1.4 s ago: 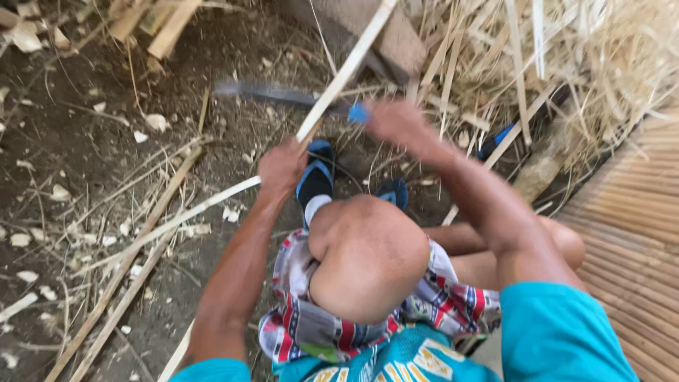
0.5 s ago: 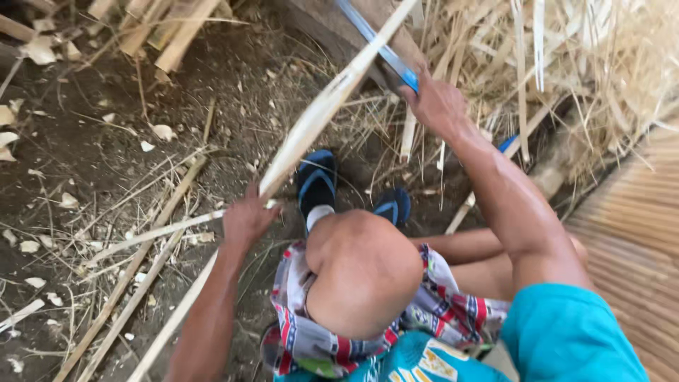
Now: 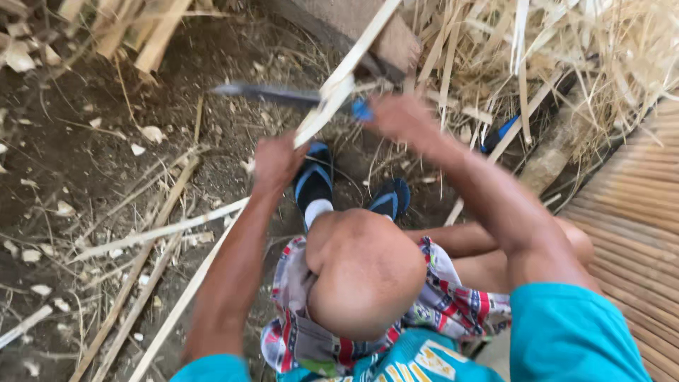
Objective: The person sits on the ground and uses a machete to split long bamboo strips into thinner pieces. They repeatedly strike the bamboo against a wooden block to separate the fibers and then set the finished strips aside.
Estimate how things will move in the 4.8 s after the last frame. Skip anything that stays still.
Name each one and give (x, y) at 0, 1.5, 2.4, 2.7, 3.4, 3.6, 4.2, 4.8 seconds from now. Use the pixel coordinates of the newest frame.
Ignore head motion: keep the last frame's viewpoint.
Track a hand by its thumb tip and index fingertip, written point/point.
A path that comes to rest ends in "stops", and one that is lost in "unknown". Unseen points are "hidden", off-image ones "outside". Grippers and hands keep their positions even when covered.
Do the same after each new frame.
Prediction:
machete with blue handle: (306, 100) (368, 52) (403, 42) (399, 39) (408, 44) (304, 116) (404, 46) (419, 34)
long bamboo strip: (292, 149) (301, 144) (292, 162) (305, 137) (289, 159) (297, 153) (306, 136) (309, 134)
left hand: (306, 147)/(289, 144) (307, 126)/(315, 139) (282, 156)/(283, 173) (323, 110)/(324, 124) (283, 175)/(284, 178) (278, 183)/(279, 197) (312, 130)/(314, 136) (306, 131)/(313, 135)
right hand: (371, 93)/(391, 87) (380, 93)/(398, 95) (417, 72)/(434, 73) (403, 79)/(421, 80) (402, 84)/(418, 98) (393, 86)/(415, 77) (410, 79)/(428, 84) (428, 62)/(440, 68)

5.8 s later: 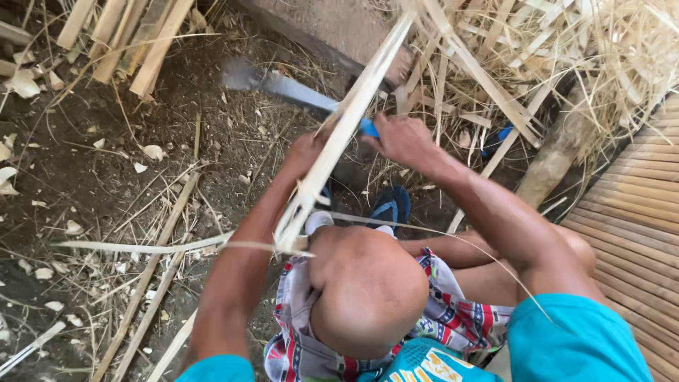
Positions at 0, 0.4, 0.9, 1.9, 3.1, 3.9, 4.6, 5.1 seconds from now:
machete with blue handle: (313, 100) (352, 109) (370, 42) (406, 33) (368, 70) (392, 62) (335, 94) (361, 86)
long bamboo strip: (313, 143) (279, 184) (282, 174) (315, 135) (296, 151) (244, 179) (211, 213) (281, 129)
thin curling bamboo shavings: hidden hidden hidden (307, 213) (211, 180) (205, 186) (215, 212) (267, 211)
left hand: (318, 147)/(320, 148) (293, 183)/(291, 174) (269, 201)/(267, 197) (324, 130)/(321, 147) (291, 167)/(290, 175) (229, 166)/(225, 162) (226, 198)/(224, 181) (285, 202)/(275, 187)
right hand: (380, 113)/(399, 110) (404, 92)/(421, 92) (400, 85)/(419, 82) (419, 68)/(433, 73) (418, 99)/(424, 94) (394, 99)/(400, 109) (353, 136)/(364, 146) (370, 131)/(371, 144)

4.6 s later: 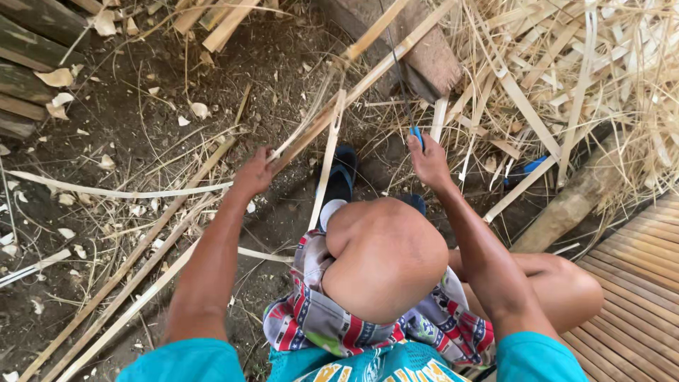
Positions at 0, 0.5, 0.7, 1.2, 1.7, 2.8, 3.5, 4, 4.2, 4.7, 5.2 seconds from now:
machete with blue handle: (404, 93) (431, 93) (441, 96) (541, 100) (473, 97) (493, 97) (485, 105) (495, 108) (499, 97) (517, 71) (456, 102)
long bamboo strip: (274, 168) (320, 121) stops
thin curling bamboo shavings: (255, 175) (303, 188) (307, 190) (343, 101) (311, 138) (362, 99) (375, 99) (365, 144) (360, 156) (400, 110) (390, 105)
left hand: (269, 164)/(271, 148) (322, 184)/(316, 168) (339, 184)/(329, 172) (409, 96)/(382, 79) (358, 126)/(340, 119) (394, 108)/(386, 59) (401, 94)/(406, 80) (401, 87)/(424, 66) (398, 105)/(412, 78) (399, 111)/(411, 96) (400, 106)/(398, 108)
right hand: (410, 137)/(415, 150) (427, 137)/(422, 150) (432, 138)/(429, 150) (497, 146)/(490, 143) (466, 148)/(462, 149) (461, 143)/(457, 150) (446, 145)/(460, 146) (454, 150)/(469, 146) (451, 140)/(464, 140) (459, 110)/(465, 110) (451, 158)/(451, 162)

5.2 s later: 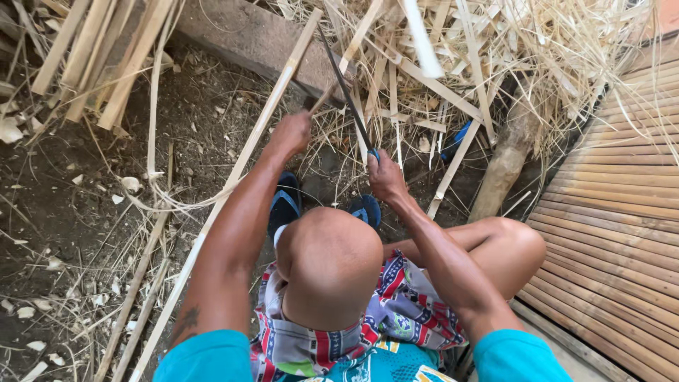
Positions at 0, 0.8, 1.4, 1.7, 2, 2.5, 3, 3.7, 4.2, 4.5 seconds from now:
machete with blue handle: (350, 104) (424, 61) (435, 59) (448, 57) (452, 52) (425, 46) (337, 78) (342, 104) (366, 73) (340, 67)
long bamboo strip: (229, 186) (229, 186) (229, 186) (229, 186) (229, 186) (229, 186) (229, 186) (229, 186) (220, 170) (234, 176)
thin curling bamboo shavings: (297, 129) (316, 134) (328, 118) (334, 107) (343, 99) (323, 70) (250, 116) outside hidden hidden
left hand: (306, 126)/(306, 129) (285, 173)/(280, 169) (280, 167)/(264, 137) (286, 164)/(279, 131) (295, 145)/(289, 123) (300, 100)/(298, 99) (286, 92)/(285, 92) (396, 16)/(446, 3) (221, 176)/(208, 165) (239, 175)/(227, 184)
right hand: (369, 154)/(372, 157) (390, 78)/(391, 82) (404, 74)/(403, 77) (417, 65)/(417, 71) (420, 63)/(420, 71) (390, 93)/(386, 91) (353, 140)/(356, 143) (343, 139)/(350, 143) (354, 102)/(357, 105) (346, 117)/(350, 112)

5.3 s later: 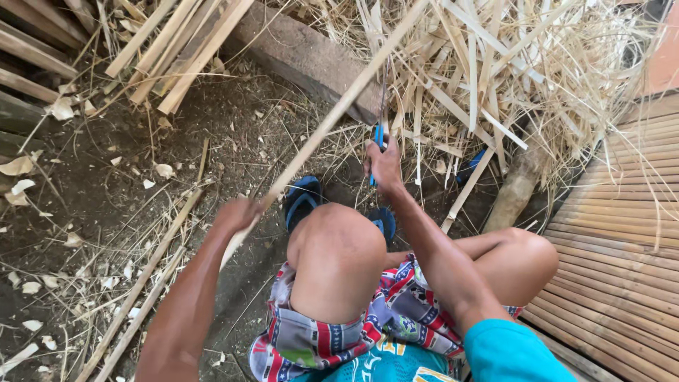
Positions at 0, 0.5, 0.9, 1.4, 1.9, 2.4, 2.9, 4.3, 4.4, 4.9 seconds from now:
machete with blue handle: (382, 101) (371, 90) (368, 92) (376, 86) (342, 95) (304, 111) (268, 163) (260, 192) (308, 94) (264, 152)
long bamboo strip: (274, 191) (260, 150) (269, 154) (239, 141) (259, 158) (246, 186) (260, 168) (241, 186) (236, 202) (249, 187)
left hand: (266, 201)/(257, 204) (247, 177)/(228, 174) (262, 168)/(259, 180) (262, 147)/(236, 122) (280, 155)/(257, 134) (256, 188)/(260, 182) (262, 183)/(264, 185) (235, 226)/(230, 221) (225, 241)/(221, 234) (254, 208)/(250, 207)
right hand: (368, 141)/(375, 135) (364, 142)/(370, 135) (360, 146)/(367, 138) (367, 145)/(375, 135) (347, 157)/(359, 143) (346, 154)/(357, 148) (320, 186)/(336, 174) (325, 180)/(339, 165) (348, 138)/(367, 131) (316, 186)/(332, 176)

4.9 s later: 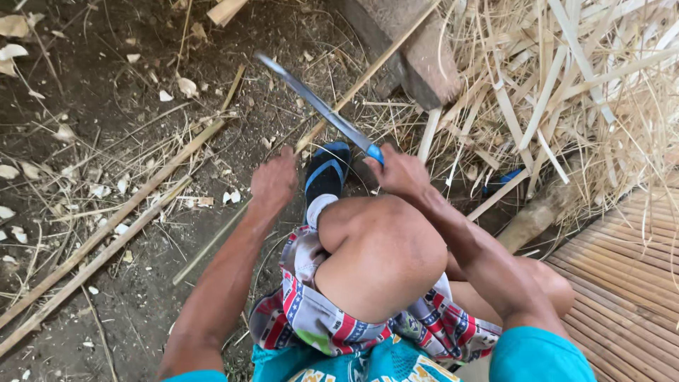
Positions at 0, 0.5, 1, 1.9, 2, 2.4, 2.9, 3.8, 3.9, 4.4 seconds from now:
machete with blue handle: (324, 109) (331, 114) (334, 105) (339, 106) (341, 102) (414, 64) (406, 70) (439, 64) (391, 76) (351, 103)
long bamboo strip: (302, 143) (303, 144) (297, 140) (301, 152) (298, 151) (299, 139) (288, 150) (282, 154) (281, 159) (292, 161)
left hand: (290, 164)/(285, 161) (286, 170)/(281, 168) (288, 157)/(284, 146) (295, 164)/(299, 164) (291, 166)/(288, 169) (304, 150)/(291, 143) (295, 154)/(293, 153) (284, 162)/(283, 150) (289, 161)/(285, 156) (295, 161)/(286, 166)
right hand: (367, 164)/(384, 160) (396, 147)/(410, 144) (386, 150)/(402, 150) (377, 160)/(392, 159) (381, 159)/(395, 159) (433, 113)/(449, 122) (413, 129)/(427, 130) (441, 109)/(457, 117) (423, 130)/(439, 133) (397, 149)/(418, 145)

